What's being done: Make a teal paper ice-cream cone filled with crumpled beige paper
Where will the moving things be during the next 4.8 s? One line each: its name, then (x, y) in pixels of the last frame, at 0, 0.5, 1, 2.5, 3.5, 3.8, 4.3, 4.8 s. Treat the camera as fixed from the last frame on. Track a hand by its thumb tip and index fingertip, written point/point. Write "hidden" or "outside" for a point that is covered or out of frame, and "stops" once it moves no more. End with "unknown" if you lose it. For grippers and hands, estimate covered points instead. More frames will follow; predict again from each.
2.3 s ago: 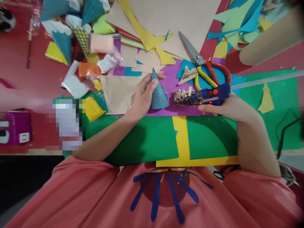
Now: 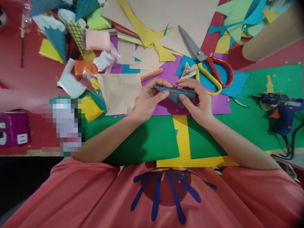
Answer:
teal paper cone with red grid pattern: (176, 95) (177, 98) (178, 101) (184, 100) (185, 95) (191, 101) stops
left hand: (171, 91)/(168, 87) (171, 90)/(168, 88) (169, 87)/(167, 89) (168, 92)/(164, 87) (171, 89)/(167, 84) (174, 100)/(176, 91) (170, 92)/(168, 88) (170, 90)/(169, 87)
right hand: (179, 97)/(176, 87) (180, 97)/(174, 89) (188, 104)/(173, 93) (185, 100)/(187, 82) (190, 94)/(190, 74) (183, 98)/(182, 94) (183, 102)/(182, 97) (183, 98)/(184, 94)

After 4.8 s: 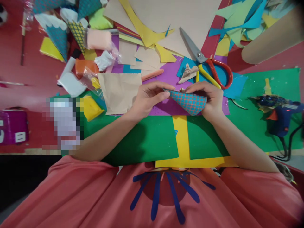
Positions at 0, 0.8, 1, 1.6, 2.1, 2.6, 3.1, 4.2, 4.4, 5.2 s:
teal paper cone with red grid pattern: (190, 102) (191, 102) (193, 103) (197, 104) (196, 104) (188, 110) (191, 109) (185, 105) (183, 103) (181, 99)
left hand: (171, 91)/(170, 88) (168, 89)/(167, 88) (171, 91)/(171, 90) (164, 92)/(169, 91) (171, 95)/(170, 94) (177, 108)/(179, 82) (173, 103)/(172, 83) (176, 107)/(180, 97) (174, 103)/(177, 95) (173, 101)/(174, 94)
right hand: (183, 99)/(184, 95) (184, 101)/(182, 93) (184, 100)/(181, 92) (188, 98)/(186, 97) (186, 100)/(184, 97) (181, 107)/(179, 104) (181, 105)/(180, 99) (184, 104)/(180, 97) (185, 103)/(180, 92) (186, 101)/(187, 84)

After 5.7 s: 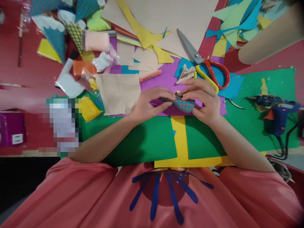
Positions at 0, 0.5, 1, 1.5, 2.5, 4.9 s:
teal paper cone with red grid pattern: (181, 105) (170, 82) (182, 88) (181, 89) (195, 85) (164, 89)
pointed crumpled beige paper: (186, 73) (186, 73) (186, 73) (186, 73) (186, 73) (204, 67)
left hand: (172, 103)/(174, 99) (159, 84)/(158, 79) (170, 95)/(169, 83) (172, 107)/(175, 87) (150, 79)/(147, 101) (167, 96)/(164, 83)
right hand: (182, 102)/(181, 99) (219, 67)/(213, 77) (184, 104)/(195, 65) (189, 92)/(191, 80) (203, 86)/(195, 85) (196, 75)/(204, 64)

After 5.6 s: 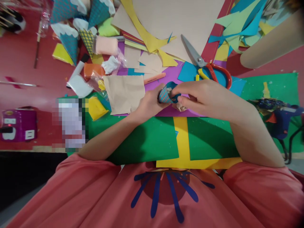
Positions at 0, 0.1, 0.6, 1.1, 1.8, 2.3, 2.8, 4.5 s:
crumpled beige paper ball: (181, 106) (181, 106) (181, 106) (181, 106) (181, 106) (181, 106) (195, 71) hidden
left hand: (173, 101)/(167, 94) (175, 103)/(167, 97) (174, 103)/(165, 98) (173, 102)/(165, 98) (170, 103)/(163, 101) unknown
right hand: (177, 99)/(173, 105) (173, 103)/(174, 110) (174, 105)/(174, 110) (174, 105)/(171, 107) (173, 111)/(173, 113) (180, 102)/(184, 95) (192, 74)/(207, 79) (174, 105)/(166, 103)

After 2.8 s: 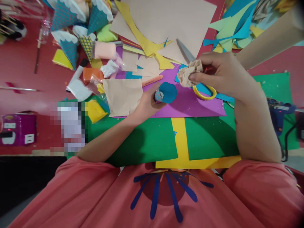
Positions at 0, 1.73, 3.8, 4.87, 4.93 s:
teal paper cone with red grid pattern: (165, 93) (161, 96) hidden (164, 87) (164, 87)
crumpled beige paper ball: (189, 73) hidden hidden (163, 86) (164, 86)
wrinkled beige paper sheet: (123, 97) (123, 97) (123, 97) (212, 46) (201, 56)
right hand: (187, 76)/(201, 80) (171, 106)/(163, 104) (153, 115)/(145, 116) (229, 31)/(211, 36) (217, 47)/(204, 47)

